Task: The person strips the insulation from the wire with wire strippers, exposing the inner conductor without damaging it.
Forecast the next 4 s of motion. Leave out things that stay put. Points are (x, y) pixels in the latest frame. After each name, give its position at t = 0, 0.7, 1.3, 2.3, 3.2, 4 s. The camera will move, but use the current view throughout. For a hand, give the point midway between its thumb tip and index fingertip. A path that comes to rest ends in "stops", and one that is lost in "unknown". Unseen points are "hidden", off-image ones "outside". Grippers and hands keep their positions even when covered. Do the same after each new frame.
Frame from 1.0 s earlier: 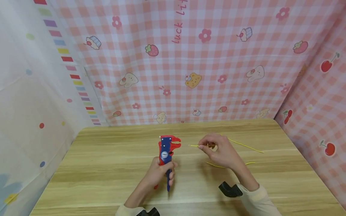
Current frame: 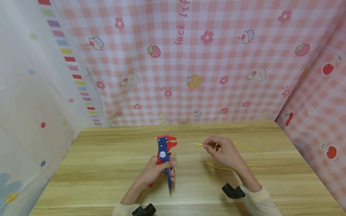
red and blue wire stripper: (163, 155) (161, 154) (156, 151) (154, 149) stops
yellow wire: (215, 146) (223, 152) (228, 157) (231, 161) stops
left hand: (174, 160) (172, 160) (168, 156) (166, 155) stops
right hand: (201, 145) (208, 149) (213, 154) (219, 158) (221, 154) (228, 143)

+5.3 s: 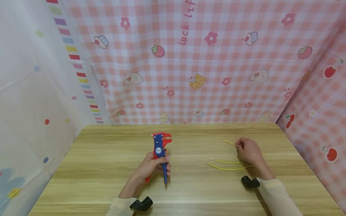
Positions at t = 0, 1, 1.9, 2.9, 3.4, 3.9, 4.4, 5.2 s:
red and blue wire stripper: (158, 151) (159, 151) (162, 150) (163, 151) (165, 151) (167, 153) (169, 155) (172, 158)
yellow wire: (244, 148) (241, 146) (234, 144) (224, 144) (222, 145) (219, 145) (216, 147) (210, 147)
left hand: (169, 156) (170, 156) (173, 157) (175, 157) (176, 158) (178, 161) (180, 163) (182, 166)
right hand: (233, 145) (230, 140) (222, 140) (212, 141) (210, 142) (207, 143) (204, 144) (203, 145)

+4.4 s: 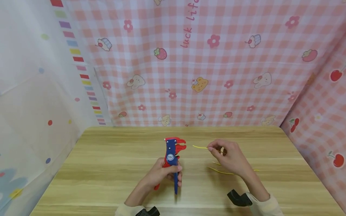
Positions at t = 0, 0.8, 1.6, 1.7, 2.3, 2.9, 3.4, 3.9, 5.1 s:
red and blue wire stripper: (170, 157) (173, 160) (176, 162) stops
yellow wire: (218, 150) (212, 150) (210, 152) (210, 152) (210, 153) (211, 153) (211, 153) (213, 151) (214, 151)
left hand: (181, 166) (183, 169) (185, 171) (185, 171) (185, 172) stops

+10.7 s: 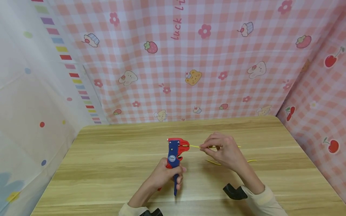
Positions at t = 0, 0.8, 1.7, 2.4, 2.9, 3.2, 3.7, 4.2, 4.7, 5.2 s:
red and blue wire stripper: (172, 158) (172, 158) (168, 155) (166, 154) (162, 151) (161, 151) (159, 150) (156, 149) (154, 151) (150, 151)
yellow wire: (210, 147) (210, 147) (208, 148) (216, 143) (218, 142) (220, 142) (221, 142) (224, 144) (225, 146) (228, 149)
left hand: (184, 168) (184, 167) (177, 165) (180, 161) (175, 158) (173, 158) (171, 156) (166, 154) (160, 154) (155, 157)
right hand: (199, 147) (198, 147) (198, 147) (202, 144) (205, 142) (207, 141) (208, 141) (211, 142) (214, 144) (217, 147)

